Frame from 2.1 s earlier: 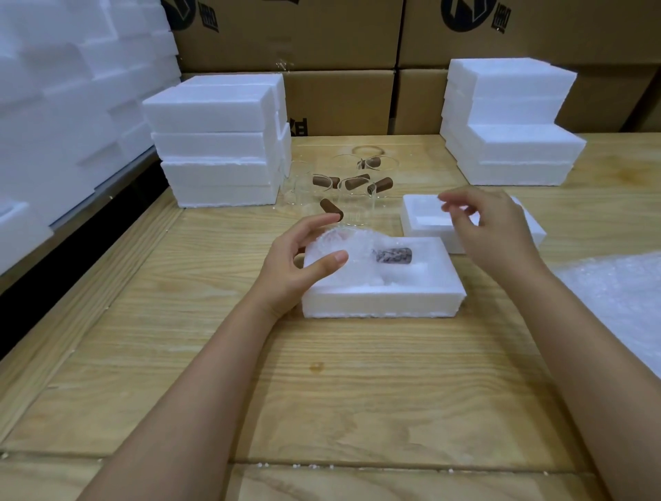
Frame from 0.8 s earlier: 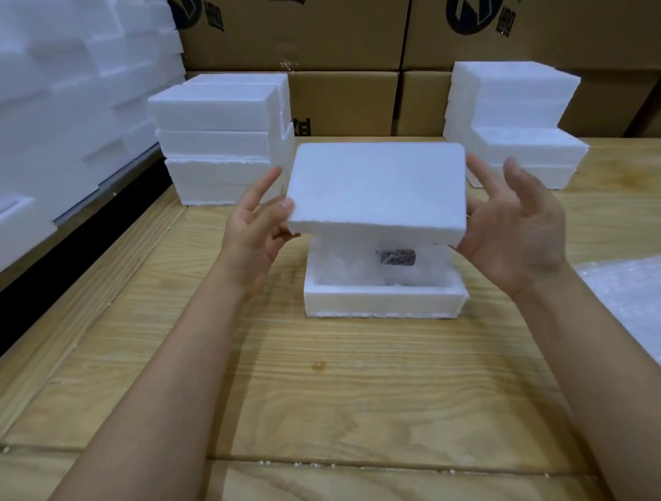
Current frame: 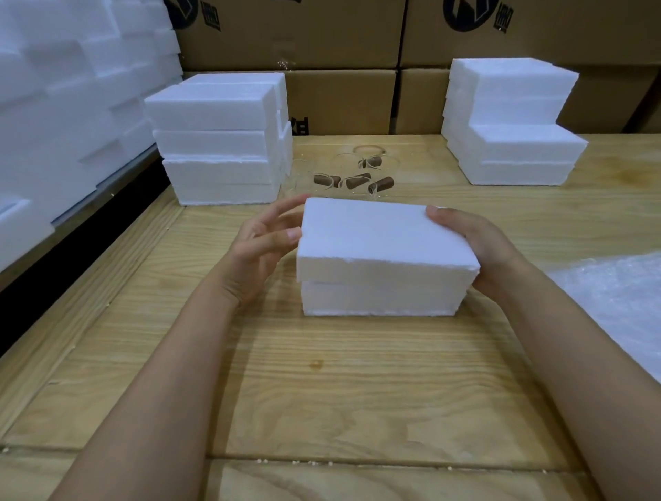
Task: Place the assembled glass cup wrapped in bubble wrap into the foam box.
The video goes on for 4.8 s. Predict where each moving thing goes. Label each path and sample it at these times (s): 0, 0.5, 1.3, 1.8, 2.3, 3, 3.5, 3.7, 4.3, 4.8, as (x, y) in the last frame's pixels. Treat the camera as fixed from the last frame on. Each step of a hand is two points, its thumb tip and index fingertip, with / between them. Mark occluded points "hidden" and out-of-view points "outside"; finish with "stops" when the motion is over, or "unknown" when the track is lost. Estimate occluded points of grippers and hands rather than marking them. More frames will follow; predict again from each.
white foam box lid: (386, 238) (387, 247) (385, 245) (394, 203) (398, 207) (218, 234) (205, 193) (204, 183) stops
white foam box base: (381, 295) (381, 295) (382, 296) (387, 251) (394, 252) (220, 284) (208, 235) (208, 225) (203, 222) (203, 222)
left hand: (304, 243)/(316, 199) (310, 251)/(328, 223) (322, 319)/(326, 224) (316, 242)/(313, 196) (325, 244)/(323, 196) (149, 232)/(154, 216) (143, 195)/(132, 183) (150, 181)/(141, 174) (305, 225)/(309, 222) (317, 222)/(326, 227)
right hand: (423, 210)/(411, 223) (435, 207)/(443, 209) (425, 328)/(439, 231) (448, 264)/(447, 192) (458, 256)/(455, 190) (257, 294)/(270, 214) (249, 232)/(263, 169) (250, 223)/(261, 164) (319, 271)/(305, 262) (333, 213)/(349, 202)

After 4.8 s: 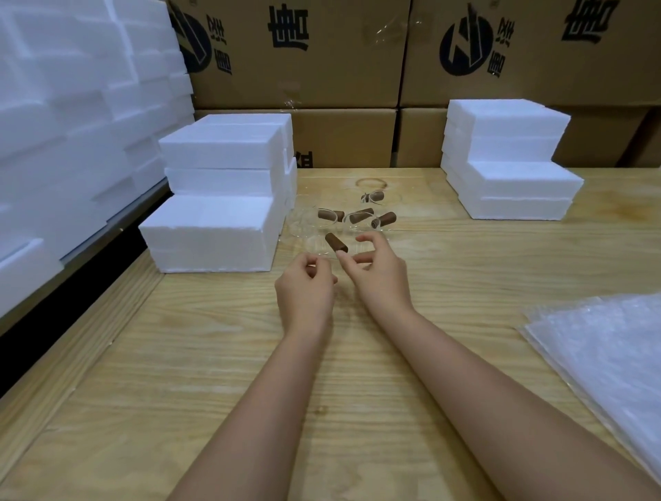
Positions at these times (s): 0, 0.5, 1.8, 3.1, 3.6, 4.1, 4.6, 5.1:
glass cup with wooden handle: (327, 239) (326, 241) (367, 266) (375, 273) (371, 273) (382, 285) (365, 258) (375, 265)
left hand: (321, 259)/(331, 264) (315, 258)/(326, 258) (393, 294)/(351, 247) (387, 293)/(376, 241) (390, 294)/(374, 241) (393, 301)/(382, 253) (394, 286)/(360, 221) (393, 282)/(365, 211)
right hand: (338, 250)/(353, 238) (331, 248)/(338, 248) (413, 263)/(398, 258) (357, 301)/(393, 264) (390, 267)/(400, 273) (385, 256)/(407, 281) (411, 258)/(413, 243) (420, 243)/(406, 258)

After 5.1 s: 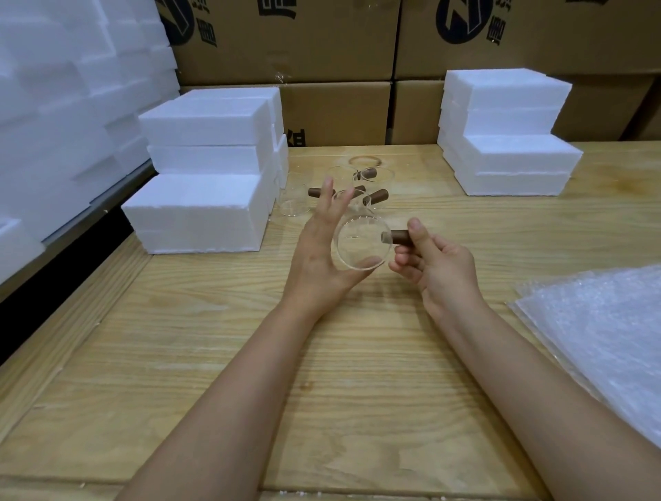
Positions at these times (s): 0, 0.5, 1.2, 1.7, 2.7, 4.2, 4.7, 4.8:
glass cup with wooden handle: (362, 242) (374, 252) (364, 243) (361, 243) (376, 250) (377, 249) (368, 249) (367, 248)
left hand: (382, 259)/(351, 186) (392, 267)/(368, 214) (381, 269)/(364, 212) (382, 268)/(361, 211) (384, 265)/(360, 218) (392, 269)/(360, 216) (399, 269)/(363, 208) (399, 269)/(363, 204)
right hand: (409, 219)/(395, 234) (391, 220)/(392, 234) (345, 265)/(378, 229) (378, 233)/(376, 237) (357, 238)/(386, 244) (420, 220)/(393, 240) (412, 223)/(392, 236) (411, 224)/(391, 232)

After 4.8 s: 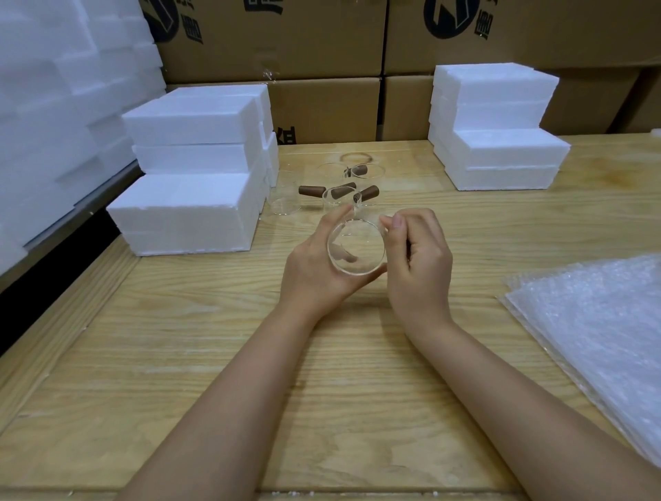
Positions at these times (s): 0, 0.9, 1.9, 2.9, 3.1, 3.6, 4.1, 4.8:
glass cup with wooden handle: (357, 245) (351, 221) (364, 220) (368, 216) (372, 212) (370, 214) (378, 213) (385, 214)
left hand: (389, 265)/(352, 200) (333, 216)/(347, 207) (358, 232)/(349, 211) (373, 235)/(351, 204) (371, 232)/(350, 199) (365, 236)/(349, 200) (366, 234)/(298, 177) (365, 239)/(363, 219)
right hand: (400, 219)/(381, 228) (338, 245)/(395, 211) (364, 234)/(381, 226) (379, 225)/(387, 209) (393, 217)/(385, 208) (403, 209)/(377, 208) (395, 211)/(379, 209) (408, 207)/(368, 212)

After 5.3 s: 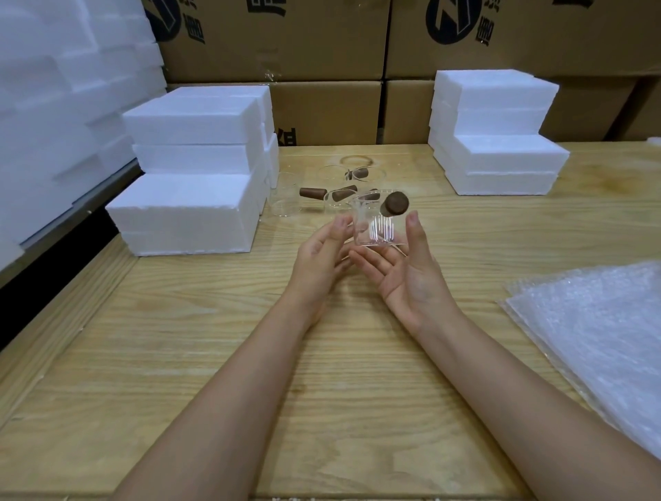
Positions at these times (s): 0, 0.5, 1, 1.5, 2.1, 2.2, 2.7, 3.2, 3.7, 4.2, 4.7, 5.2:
glass cup with wooden handle: (379, 220) (363, 226) (370, 238) (375, 243) (362, 245) (355, 248) (354, 239) (364, 238) (368, 239) (351, 239) (356, 232) (371, 243)
left hand: (345, 219)/(360, 216) (351, 225)/(366, 229) (368, 234)/(367, 234) (391, 268)/(359, 225) (345, 225)/(371, 234) (340, 221)/(371, 229) (350, 220)/(359, 215) (394, 266)/(353, 194) (397, 271)/(363, 207) (342, 217)/(368, 222) (348, 221)/(344, 196) (389, 263)/(368, 214)
right hand: (406, 212)/(368, 227) (394, 220)/(363, 241) (402, 225)/(407, 231) (429, 236)/(422, 253) (365, 232)/(375, 226) (361, 237)/(362, 221) (389, 216)/(369, 221) (428, 224)/(401, 236) (422, 211)/(412, 238) (366, 235)/(367, 220) (378, 228)/(383, 221) (395, 230)/(395, 227)

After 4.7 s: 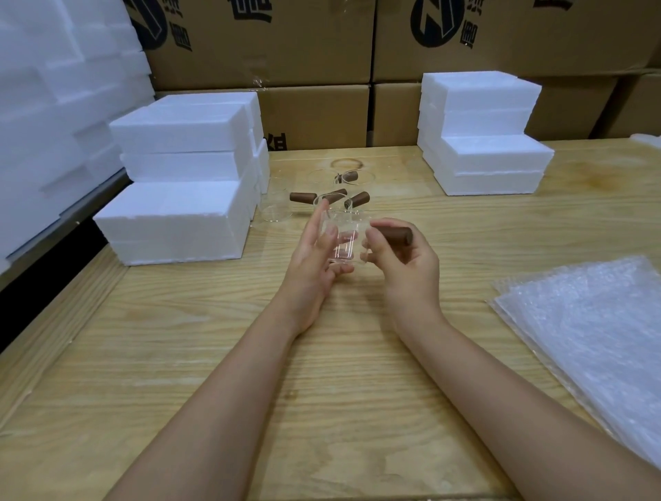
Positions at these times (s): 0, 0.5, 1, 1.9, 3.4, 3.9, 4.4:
glass cup with wooden handle: (344, 237) (359, 247) (366, 258) (369, 245) (326, 251) (321, 247) (321, 247)
bubble wrap sheet: (595, 329) (595, 329) (595, 329) (595, 329) (587, 329) (556, 215) (407, 260)
left hand: (337, 225)/(332, 200) (378, 266)/(356, 218) (376, 288)/(374, 224) (369, 282)/(359, 212) (332, 265)/(289, 211) (326, 241)/(309, 202) (388, 271)/(392, 255)
right hand: (366, 232)/(370, 225) (384, 233)/(383, 229) (393, 240)/(400, 239) (392, 233)/(394, 234) (567, 312)/(609, 331) (597, 209)/(602, 219) (459, 244)/(447, 242)

